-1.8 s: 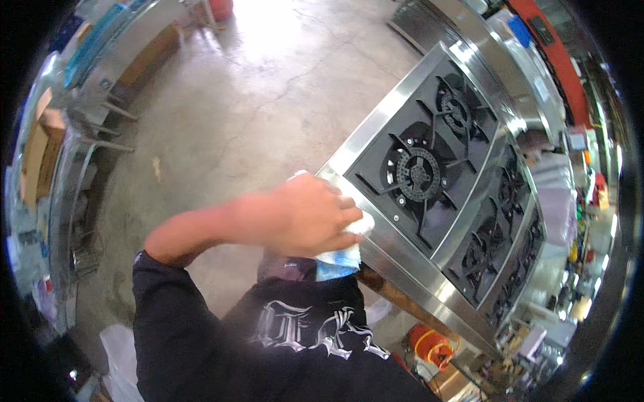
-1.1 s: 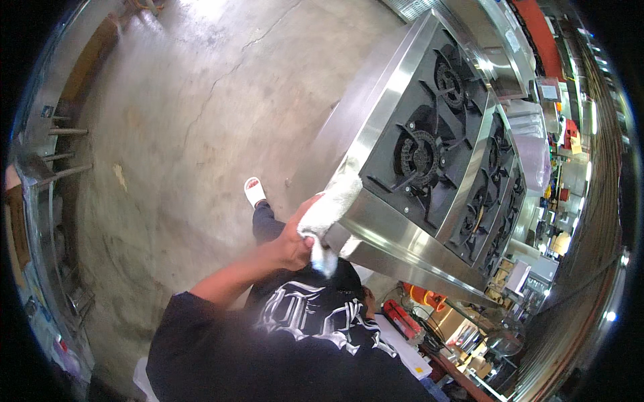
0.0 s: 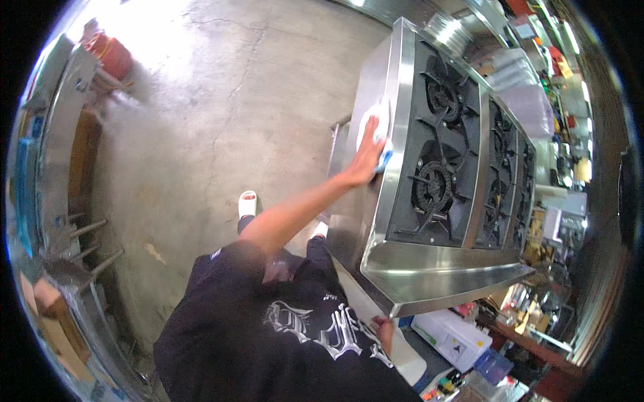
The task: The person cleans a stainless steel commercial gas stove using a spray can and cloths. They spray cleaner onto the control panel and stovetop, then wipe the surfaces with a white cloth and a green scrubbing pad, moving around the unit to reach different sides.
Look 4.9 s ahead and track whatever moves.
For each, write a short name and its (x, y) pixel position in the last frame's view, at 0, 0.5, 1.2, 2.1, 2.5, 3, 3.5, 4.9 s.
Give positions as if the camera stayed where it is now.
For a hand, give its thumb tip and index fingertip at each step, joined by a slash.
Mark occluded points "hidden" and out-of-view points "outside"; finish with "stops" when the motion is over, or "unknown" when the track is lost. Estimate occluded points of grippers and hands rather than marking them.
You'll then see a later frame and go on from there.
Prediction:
white and blue cleaning cloth: (374, 133) (350, 195) (381, 61) (372, 62) (357, 125) (344, 184) (345, 176) (350, 229)
left hand: (381, 154)/(376, 125) (359, 206)/(351, 180) (382, 72)/(379, 62) (377, 72)/(369, 62) (366, 130)/(355, 115) (355, 182)/(341, 165) (353, 186)/(339, 166) (350, 260)/(349, 221)
right hand: (380, 316)/(377, 312) (327, 334)/(324, 333) (278, 303)/(282, 303) (261, 308)/(257, 308) (265, 314)/(260, 314) (256, 297)/(251, 298) (246, 325)/(244, 323) (255, 329)/(250, 328)

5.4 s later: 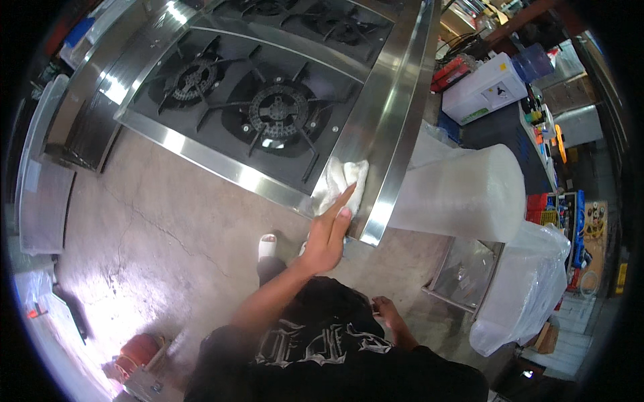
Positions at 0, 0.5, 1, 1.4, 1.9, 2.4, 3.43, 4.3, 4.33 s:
white and blue cleaning cloth: (340, 191) (354, 197) (409, 112) (421, 53) (430, 12) outside (423, 1) (421, 13) (420, 16)
left hand: (345, 208)/(351, 187) (359, 243)/(370, 195) (408, 162)/(416, 123) (416, 80)/(425, 54) (430, 27)/(433, 14) (444, 9)/(440, 0) outside/(422, 3) (440, 6)/(423, 14) (445, 8)/(423, 11)
right hand: (375, 297)/(372, 299) (352, 303)/(349, 304) (372, 282)/(370, 279) (417, 230)/(411, 229) (444, 135)/(438, 135) (450, 65)/(443, 67) (428, 71)/(426, 76) (426, 5)/(420, 17) (426, 9)/(419, 22)

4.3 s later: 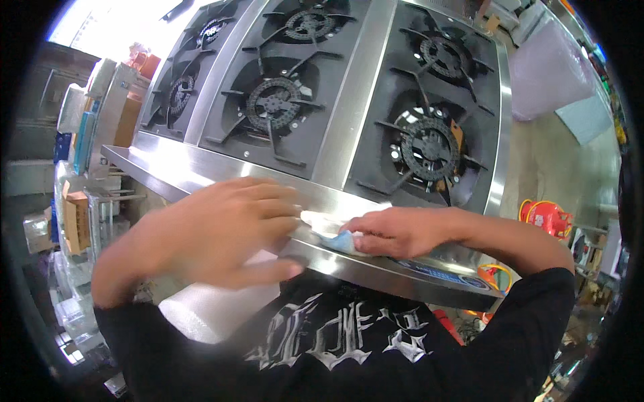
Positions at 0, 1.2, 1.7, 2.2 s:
white and blue cleaning cloth: (337, 231) (150, 143) (171, 148) (262, 169)
left hand: (293, 273)/(296, 219) (227, 262)/(236, 261) (249, 246)/(255, 246) (228, 210)/(212, 202)
right hand: (354, 245)/(341, 235) (146, 143)/(148, 138) (161, 151)/(165, 148) (270, 186)/(263, 174)

